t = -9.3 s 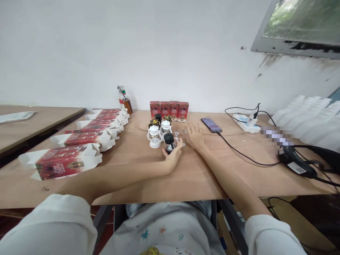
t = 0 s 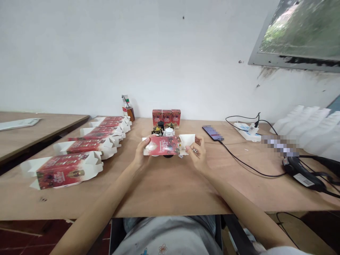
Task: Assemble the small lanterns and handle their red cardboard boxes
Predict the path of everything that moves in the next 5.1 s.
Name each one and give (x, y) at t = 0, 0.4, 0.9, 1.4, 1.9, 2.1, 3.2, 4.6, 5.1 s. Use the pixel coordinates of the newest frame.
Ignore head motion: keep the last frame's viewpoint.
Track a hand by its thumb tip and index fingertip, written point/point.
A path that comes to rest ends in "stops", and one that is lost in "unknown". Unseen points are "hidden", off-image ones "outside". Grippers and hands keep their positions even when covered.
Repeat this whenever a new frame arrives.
red cardboard lantern box: (165, 146) (166, 147) (165, 148) (165, 146) (161, 140) (155, 134) (178, 145) (185, 142) (183, 142)
small gold lantern: hidden hidden hidden (184, 146) (211, 131) (213, 137) (212, 143) stops
left hand: (149, 138)/(155, 136) (152, 139)/(157, 135) (153, 139)/(159, 137) (152, 139)/(157, 136) (148, 135)/(152, 136) (139, 133)/(151, 134) (171, 151)/(179, 159) (168, 158)/(172, 144) (170, 156)/(172, 146)
right hand: (187, 147)/(187, 153) (182, 149)/(185, 136) (184, 150)/(182, 149) (187, 145)/(187, 145) (226, 126)/(224, 126) (221, 127)/(222, 127) (185, 149)/(175, 148) (181, 151)/(185, 142) (186, 146)/(186, 140)

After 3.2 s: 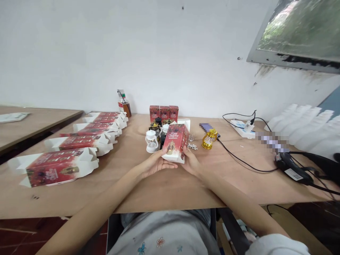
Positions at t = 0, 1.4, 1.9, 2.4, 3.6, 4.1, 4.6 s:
red cardboard lantern box: (176, 142) (182, 139) (180, 139) (181, 138) (181, 137) (182, 140) (176, 148)
left hand: (169, 148)/(176, 155) (165, 154)/(169, 140) (168, 152)/(170, 142) (166, 151)/(162, 139) (171, 155)/(167, 145) (165, 156)/(168, 152) (174, 156)/(175, 152)
right hand: (182, 146)/(173, 145) (179, 148)/(182, 138) (183, 143)/(184, 137) (182, 147)/(184, 138) (189, 139)/(184, 137) (189, 139)/(186, 137) (182, 147)/(181, 147)

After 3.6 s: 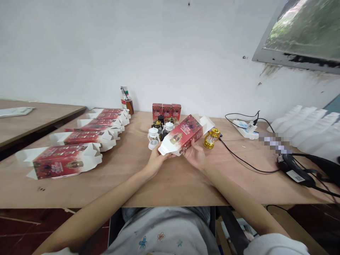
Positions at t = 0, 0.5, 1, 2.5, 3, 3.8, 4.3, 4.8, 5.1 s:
red cardboard lantern box: (183, 135) (185, 138) (179, 146) hidden (114, 107) stops
small gold lantern: (211, 138) (211, 138) (211, 138) (211, 138) (211, 138) (209, 133) (198, 135) (187, 141) (180, 145)
left hand: (173, 153)/(169, 142) (167, 153)/(170, 149) (176, 154)/(177, 150) unknown
right hand: (192, 138)/(186, 136) (191, 137)/(189, 135) (184, 145)/(183, 145) (186, 141)/(175, 147) (196, 137)/(196, 132) (202, 135)/(204, 128) (192, 137)/(199, 128) (184, 144)/(191, 133) (179, 149)/(186, 138)

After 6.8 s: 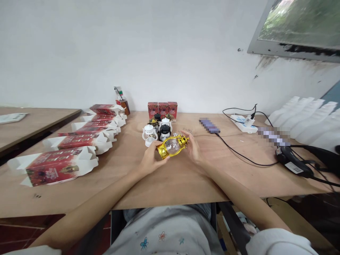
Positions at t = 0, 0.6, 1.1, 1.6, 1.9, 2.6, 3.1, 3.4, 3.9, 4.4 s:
small gold lantern: (173, 147) (173, 148) (175, 150) (169, 152) (164, 153) (163, 151) (164, 149) (164, 150) stops
right hand: (190, 135)/(181, 132) (182, 140)/(176, 139) (183, 144)/(185, 143) (195, 133)/(198, 132) unknown

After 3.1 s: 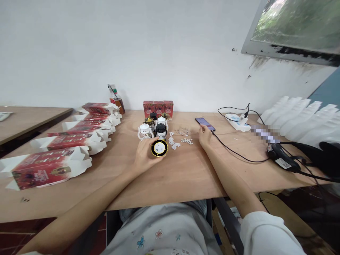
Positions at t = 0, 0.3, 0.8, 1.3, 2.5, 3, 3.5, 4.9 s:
left hand: (163, 153)/(159, 139) (162, 154)/(161, 141) (164, 156)/(163, 143) (164, 156)/(164, 143) stops
right hand: (201, 127)/(199, 124) (192, 132)/(187, 129) (185, 133)/(183, 133) (190, 136)/(188, 136) (187, 137)/(188, 137) unknown

